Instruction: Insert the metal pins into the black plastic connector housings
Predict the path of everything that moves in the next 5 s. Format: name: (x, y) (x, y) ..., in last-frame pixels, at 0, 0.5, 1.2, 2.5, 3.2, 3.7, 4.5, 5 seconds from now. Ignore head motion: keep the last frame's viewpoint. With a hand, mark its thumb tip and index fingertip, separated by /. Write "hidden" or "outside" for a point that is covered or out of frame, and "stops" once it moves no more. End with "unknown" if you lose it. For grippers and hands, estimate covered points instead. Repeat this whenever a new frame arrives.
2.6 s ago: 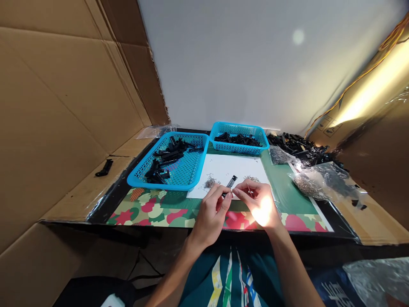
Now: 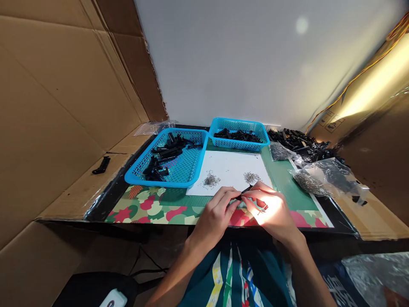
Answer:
black plastic connector housing: (243, 194) (243, 193) (246, 200) (242, 204) (250, 145) hidden hidden hidden
small red-handled screwdriver: (261, 207) (259, 204) (270, 199) (254, 201) hidden hidden (277, 188) (277, 188)
left hand: (237, 201)/(244, 196) (236, 201)/(241, 197) (241, 205)/(243, 201) (239, 207)/(243, 210) (193, 163)/(197, 158) (168, 172)/(163, 170) (169, 150)/(164, 145) (174, 146)/(174, 138)
right hand: (246, 197)/(241, 202) (243, 199)/(243, 205) (260, 190)/(247, 187) (243, 193)/(242, 203) (260, 145)/(257, 145) (264, 140)/(264, 138) (272, 192)/(271, 197) (273, 192)/(272, 195)

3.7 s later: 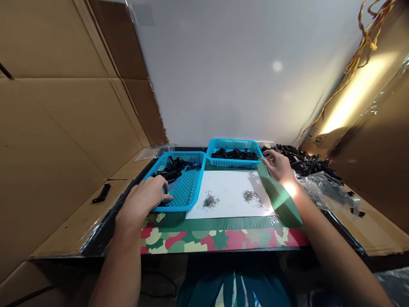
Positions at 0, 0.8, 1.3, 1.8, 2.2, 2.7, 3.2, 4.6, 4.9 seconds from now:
black plastic connector housing: hidden hidden (162, 178) (202, 188) (240, 204) (240, 207) stops
small red-handled screwdriver: hidden (278, 205) (277, 206) (279, 207) (281, 206) (283, 208) (283, 209) (256, 219) (260, 221)
left hand: (170, 196)/(166, 194) (172, 174)/(167, 171) (177, 172)/(176, 164) (201, 201)/(199, 198) (242, 217)/(248, 218) (242, 220)/(247, 223) (242, 222)/(248, 224) (243, 218)/(244, 226) (243, 220)/(245, 229)
right hand: (260, 159)/(260, 156) (273, 210)/(273, 215) (274, 210)/(274, 214) (277, 209)/(274, 211) (275, 209)/(273, 213) (276, 210)/(279, 214) (277, 210)/(278, 215) (245, 218)/(246, 224) (251, 218)/(251, 226)

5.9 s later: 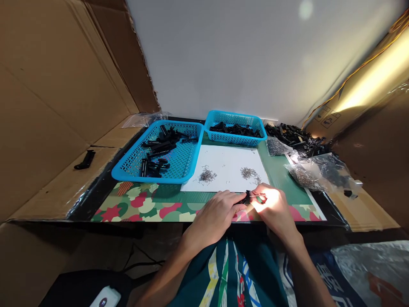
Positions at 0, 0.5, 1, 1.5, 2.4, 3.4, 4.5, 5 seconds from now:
black plastic connector housing: (245, 198) (244, 196) (245, 198) (245, 199) (244, 196) (244, 194) (217, 173) (223, 176)
small red-handled screwdriver: (258, 196) (263, 195) (258, 193) (257, 197) (273, 188) (268, 189) (241, 182) (241, 185)
left hand: (245, 205)/(249, 197) (244, 203)/(248, 199) (243, 205)/(248, 199) (245, 205)/(248, 200) (241, 204)/(247, 196) (241, 201)/(248, 194) (223, 186)/(228, 185) (229, 189)/(233, 187)
right hand: (256, 198)/(262, 204) (258, 192)/(259, 203) (251, 190)/(257, 202) (256, 194)/(261, 205) (261, 183)/(259, 188) (257, 182)/(254, 190) (234, 183)/(233, 186) (235, 185)/(237, 189)

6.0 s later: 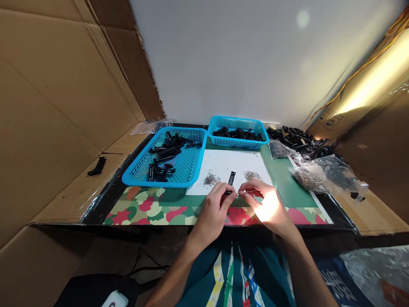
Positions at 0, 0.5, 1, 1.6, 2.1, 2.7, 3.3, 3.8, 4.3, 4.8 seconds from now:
black plastic connector housing: (231, 182) (231, 179) (236, 186) (239, 188) (242, 192) (231, 180) (232, 182) (230, 179) (223, 181) (230, 182)
small red-handled screwdriver: (253, 194) (270, 199) (256, 214) (257, 215) (257, 208) (265, 209) (253, 207) (256, 201) stops
left hand: (235, 192)/(237, 199) (231, 189)/(235, 185) (232, 194)/(235, 176) (235, 196)/(243, 178) (233, 192)/(238, 175) (227, 186)/(232, 189) (236, 194)/(240, 197) (238, 196)/(236, 196) (231, 196)/(234, 196) (233, 197)/(236, 200)
right hand: (242, 192)/(239, 196) (254, 189)/(253, 195) (244, 202)/(239, 206) (246, 200)/(238, 208) (243, 203)/(236, 202) (249, 206)/(249, 213) (247, 206)/(248, 214) (242, 194)/(241, 201) (239, 197)/(233, 202) (242, 196)/(239, 207)

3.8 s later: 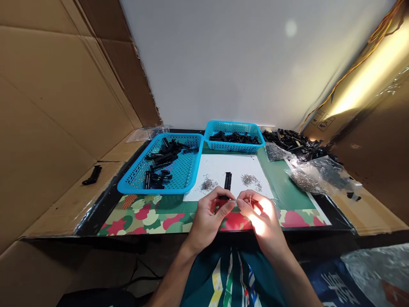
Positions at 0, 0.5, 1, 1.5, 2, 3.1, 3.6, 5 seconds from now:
black plastic connector housing: (228, 184) (221, 186) (228, 187) (236, 194) (239, 196) (228, 189) (231, 192) (233, 202)
small red-handled screwdriver: (254, 206) (249, 207) (252, 208) (256, 208) (253, 210) (243, 217) (243, 219) (249, 205)
left hand: (235, 201)/(234, 200) (229, 201)/(232, 201) (231, 202)/(235, 205) (236, 208)/(241, 210) (236, 209)/(239, 218) (225, 201)/(220, 177) (228, 205)/(226, 183) (232, 201)/(230, 201)
right hand: (239, 199)/(239, 206) (237, 202)/(231, 207) (240, 201)/(237, 212) (243, 202)/(244, 215) (245, 207)/(244, 217) (238, 206)/(233, 215) (240, 208)/(234, 214) (243, 199)/(237, 206)

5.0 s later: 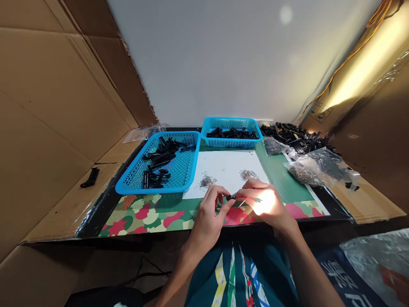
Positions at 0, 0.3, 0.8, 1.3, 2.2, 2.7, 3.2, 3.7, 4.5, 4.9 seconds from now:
black plastic connector housing: hidden hidden hidden hidden hidden hidden hidden (151, 119) (238, 183) (233, 184)
small red-handled screwdriver: (248, 200) (255, 191) (250, 186) (246, 189) (282, 190) (274, 191) (282, 186) (271, 189) (272, 193) (266, 194)
left hand: (230, 197)/(229, 197) (230, 198)/(232, 199) (232, 201)/(233, 201) (232, 201)/(234, 200) (221, 127)/(216, 127) (177, 142)/(171, 141) (169, 139)/(166, 138) (149, 111)/(150, 112) (251, 193)/(256, 198) (243, 192)/(248, 203)
right hand: (242, 194)/(236, 201) (246, 190)/(239, 191) (241, 182)/(238, 188) (235, 188)/(235, 199) (273, 184)/(260, 176) (266, 185)/(255, 181) (269, 182)/(268, 184) (263, 188)/(265, 194) (255, 188)/(257, 196) (249, 191)/(249, 199)

